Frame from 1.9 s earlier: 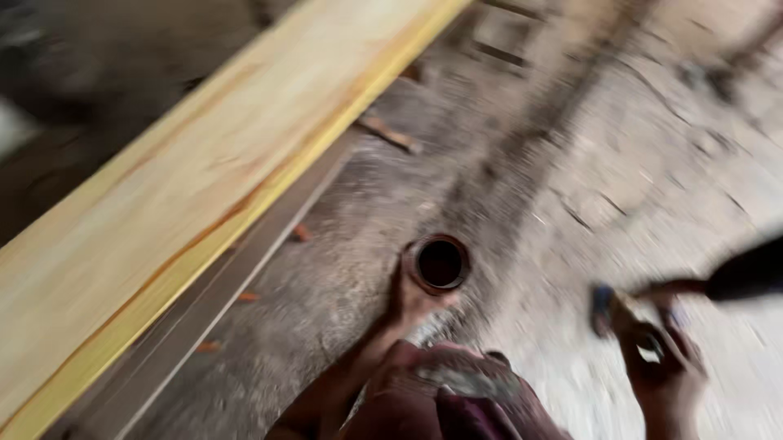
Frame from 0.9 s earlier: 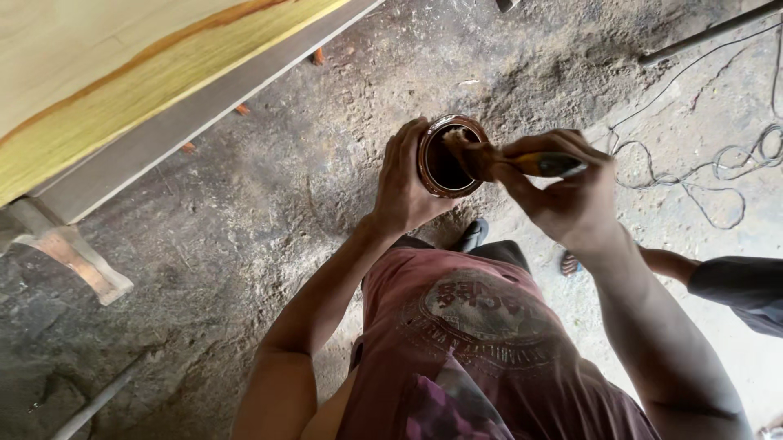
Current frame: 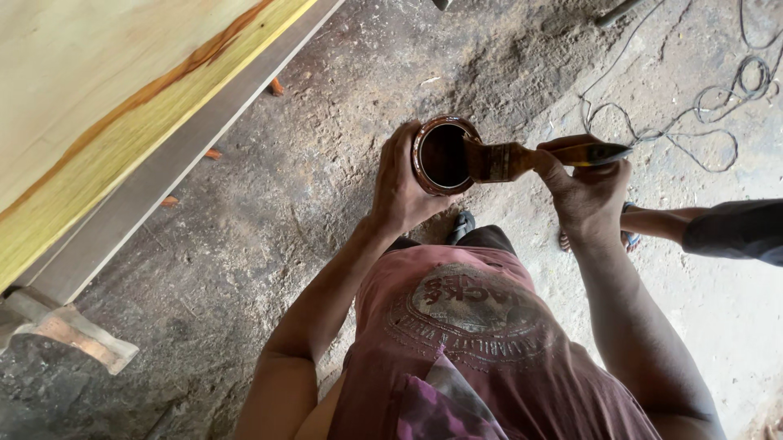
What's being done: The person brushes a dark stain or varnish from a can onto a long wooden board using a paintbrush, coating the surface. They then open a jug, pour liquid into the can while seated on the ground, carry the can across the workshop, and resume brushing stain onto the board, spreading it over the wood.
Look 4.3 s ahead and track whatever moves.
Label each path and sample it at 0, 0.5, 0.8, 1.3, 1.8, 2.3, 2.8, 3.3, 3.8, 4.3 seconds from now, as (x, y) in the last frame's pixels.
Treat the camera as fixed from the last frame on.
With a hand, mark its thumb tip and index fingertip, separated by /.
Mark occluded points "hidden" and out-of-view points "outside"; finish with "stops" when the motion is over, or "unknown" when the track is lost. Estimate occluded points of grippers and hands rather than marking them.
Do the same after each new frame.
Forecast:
open orange-brown can of wood stain: (447, 156) (461, 141) (446, 99) outside outside outside outside outside outside outside
paintbrush with yellow and black handle: (538, 159) (558, 159) (556, 114) outside outside outside outside outside outside outside
left hand: (459, 193)/(414, 126) (475, 175)/(440, 106) (463, 140)/(419, 63) (373, 5)/outside outside outside outside outside outside outside
right hand: (530, 156)/(540, 148) (564, 155)/(566, 147) (578, 106)/(573, 104) outside outside outside outside outside outside outside

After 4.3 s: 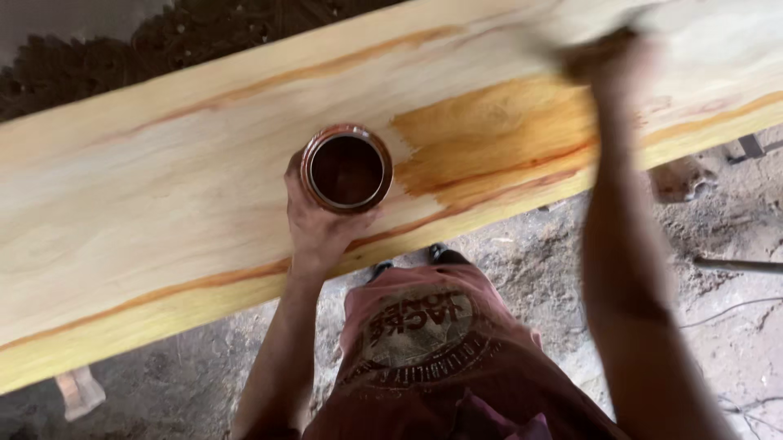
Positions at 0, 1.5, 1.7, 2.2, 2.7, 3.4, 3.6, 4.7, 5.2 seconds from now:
open orange-brown can of wood stain: (346, 171) hidden (509, 240) (580, 439) outside outside outside outside outside
paintbrush with yellow and black handle: (599, 49) (685, 306) (738, 438) outside outside outside outside outside outside
left hand: (384, 210)/(318, 150) (520, 227)/(503, 148) (531, 278)/(538, 198) outside/(591, 389) outside outside outside outside outside
right hand: (540, 48)/(557, 58) (655, 309)/(683, 307) (710, 437)/outside outside outside outside outside outside outside

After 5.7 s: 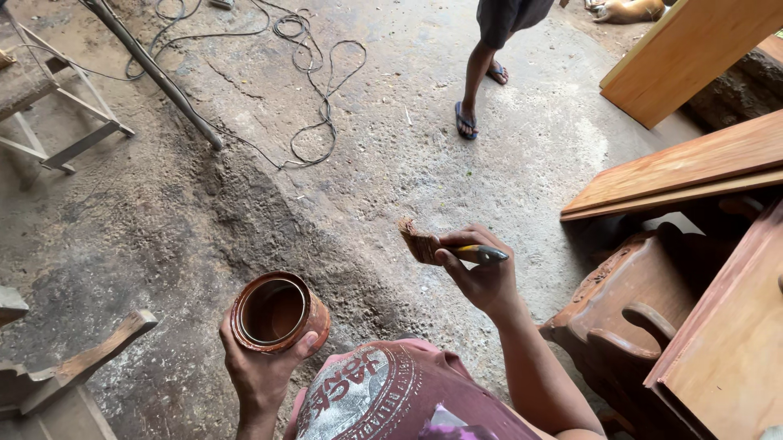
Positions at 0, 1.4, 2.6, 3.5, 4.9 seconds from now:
open orange-brown can of wood stain: (279, 314) outside outside outside outside
paintbrush with yellow and black handle: (450, 251) outside outside outside outside
left hand: (312, 334)/(242, 305) (120, 430)/outside outside outside outside
right hand: (439, 254)/(444, 241) outside outside outside outside

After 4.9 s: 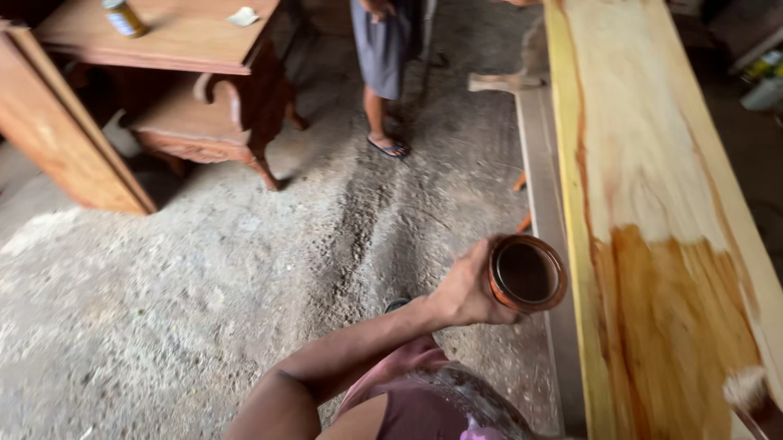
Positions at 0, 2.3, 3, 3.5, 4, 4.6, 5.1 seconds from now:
open orange-brown can of wood stain: (526, 275) (586, 255) (612, 284) (600, 267) (599, 255) (603, 246) (608, 241)
paintbrush with yellow and black handle: (765, 418) outside outside outside outside outside outside
left hand: (521, 314)/(511, 237) (575, 291)/(578, 220) (590, 327)/(614, 249) (578, 304)/(599, 235) (580, 290)/(605, 223) (587, 279)/(604, 214) (591, 276)/(609, 213)
right hand: outside/(738, 439) outside outside outside outside outside outside

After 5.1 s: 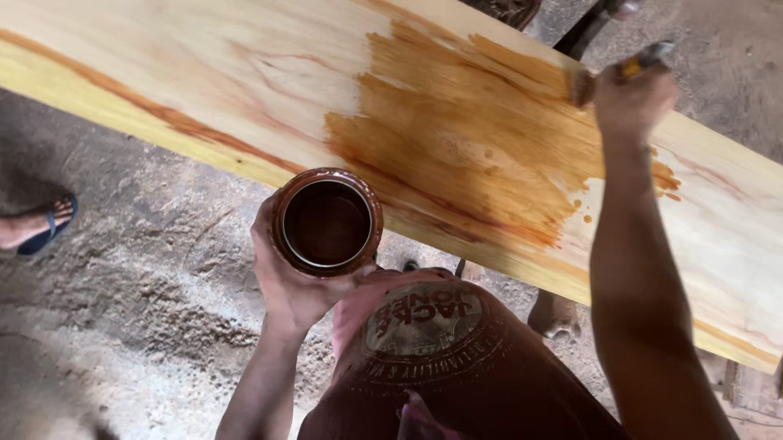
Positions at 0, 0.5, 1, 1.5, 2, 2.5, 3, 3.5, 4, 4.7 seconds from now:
open orange-brown can of wood stain: (328, 224) (326, 223) (343, 213) (356, 209) (369, 198) (325, 190) (389, 185) (469, 189) (498, 191) (566, 224)
paintbrush with yellow and black handle: (619, 72) (564, 31) (501, 24) (480, 150) (502, 212) (478, 252) (631, 291) (729, 318) (709, 270) (689, 283)
left hand: (374, 271)/(281, 198) (372, 267)/(278, 197) (380, 257)/(300, 185) (392, 254)/(311, 184) (408, 247)/(326, 170) (365, 237)/(277, 165) (410, 229)/(359, 153) (477, 243)/(444, 154) (506, 241)/(482, 153) (553, 263)/(558, 183)
right hand: (603, 55)/(609, 52) (549, 22)/(547, 32) (516, 48)/(513, 51) (505, 157)/(510, 161) (505, 211)/(508, 214) (485, 256)/(484, 257) (628, 290)/(616, 284) (721, 296)/(704, 295) (705, 251)/(689, 260) (669, 279)/(680, 279)

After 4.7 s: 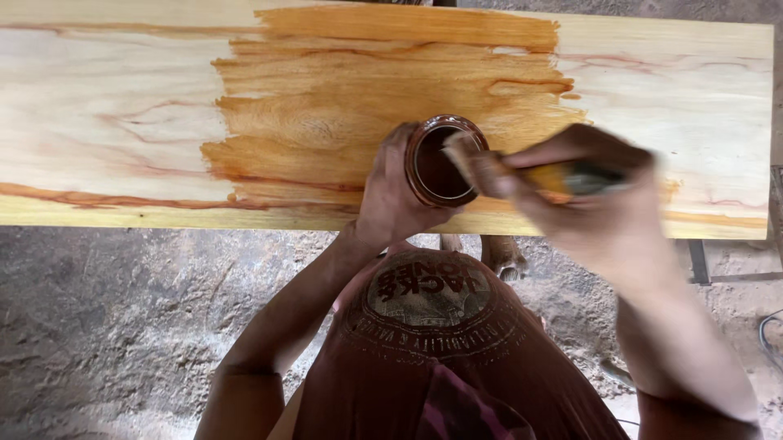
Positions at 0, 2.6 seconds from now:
paintbrush with yellow and black handle: (532, 174) (630, 87)
left hand: (459, 205)/(411, 126) (454, 221)/(422, 131)
right hand: (512, 177)/(525, 172) (601, 63)/(623, 75)

